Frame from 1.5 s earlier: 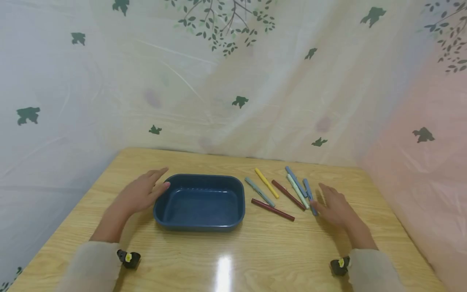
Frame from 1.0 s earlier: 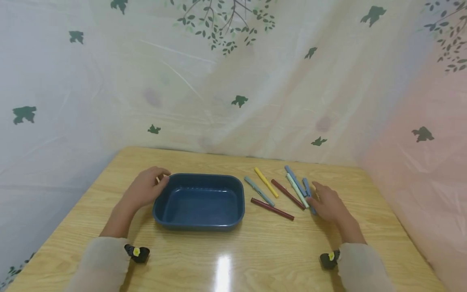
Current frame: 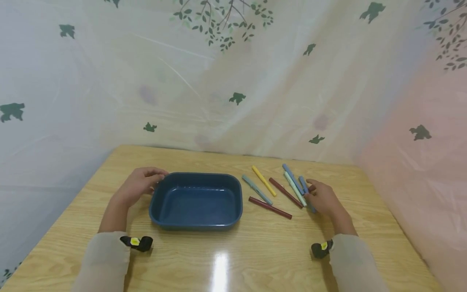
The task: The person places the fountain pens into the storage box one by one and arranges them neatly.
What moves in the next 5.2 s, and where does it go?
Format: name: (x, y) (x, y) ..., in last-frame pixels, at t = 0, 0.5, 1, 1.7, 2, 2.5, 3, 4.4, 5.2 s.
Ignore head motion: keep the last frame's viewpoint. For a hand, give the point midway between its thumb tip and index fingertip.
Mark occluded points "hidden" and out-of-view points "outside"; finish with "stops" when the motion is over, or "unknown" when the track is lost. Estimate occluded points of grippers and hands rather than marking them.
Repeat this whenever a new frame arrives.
blue fountain pen: (307, 194) (307, 193) (310, 190) (306, 181) (292, 179) (273, 178) (259, 176) (222, 175) (197, 187)
right hand: (306, 187) (306, 188) (310, 185) (303, 174) (290, 173) (270, 172) (256, 169) (219, 168) (194, 181)

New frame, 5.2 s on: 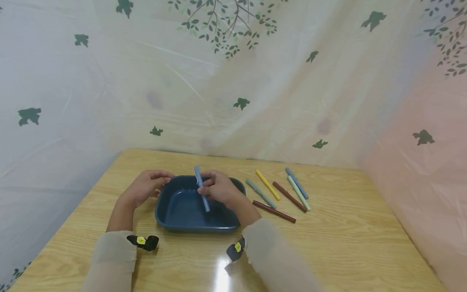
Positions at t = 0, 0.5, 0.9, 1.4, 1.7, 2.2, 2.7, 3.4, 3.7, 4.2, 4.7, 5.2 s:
blue fountain pen: (202, 189) (188, 198) (180, 203) (178, 204) (176, 204) (176, 204) (178, 205) stops
right hand: (199, 183) (185, 194) (179, 199) (177, 201) (176, 202) (177, 203) (179, 205) (182, 201) (186, 197) (193, 185) (205, 176) (228, 168)

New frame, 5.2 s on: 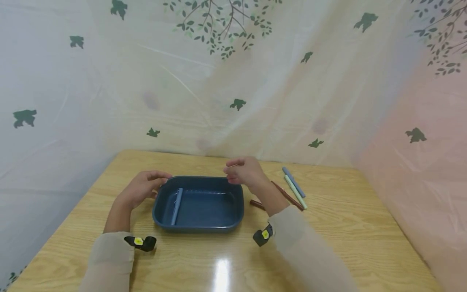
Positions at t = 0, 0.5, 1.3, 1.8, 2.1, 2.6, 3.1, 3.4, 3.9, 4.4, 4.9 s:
blue fountain pen: (294, 182) (294, 182) (294, 182) (294, 182) (294, 182) (294, 182) (295, 181) (298, 180) (299, 174) (297, 168) (295, 164)
right hand: (225, 168) (248, 164) (282, 166) (298, 170) (302, 178) (298, 181) (296, 182) (298, 182) (301, 179) (296, 172) (293, 168)

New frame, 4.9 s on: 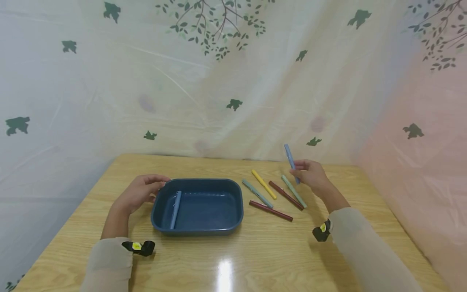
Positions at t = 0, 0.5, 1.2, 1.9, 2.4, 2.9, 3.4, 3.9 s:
blue fountain pen: (293, 164) (281, 161) (254, 166) (233, 177) (224, 181) (213, 184) (203, 190) (198, 201)
right hand: (292, 167) (281, 164) (254, 171) (233, 183) (224, 186) (213, 188) (204, 195) (198, 204)

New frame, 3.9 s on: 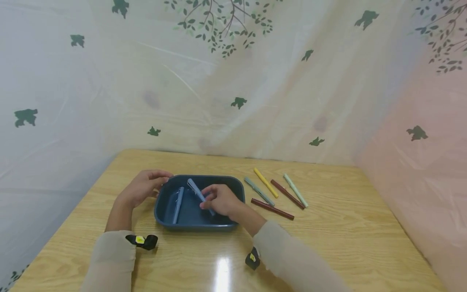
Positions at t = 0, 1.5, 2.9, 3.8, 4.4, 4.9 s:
blue fountain pen: (201, 197) (193, 205) (184, 205) stops
right hand: (202, 201) (196, 208) (187, 205) (189, 204) (198, 197) (206, 191)

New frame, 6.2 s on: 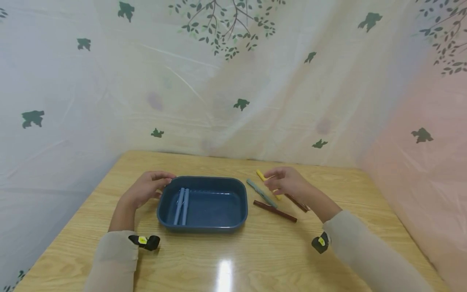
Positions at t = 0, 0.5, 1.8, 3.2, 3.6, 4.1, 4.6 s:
pale mint-green fountain pen: (298, 192) (298, 192) (298, 193) (298, 191) (299, 188) (298, 186) (291, 183)
right hand: (266, 179) (291, 183) (299, 190) (297, 189) (297, 185) (296, 183) (289, 181)

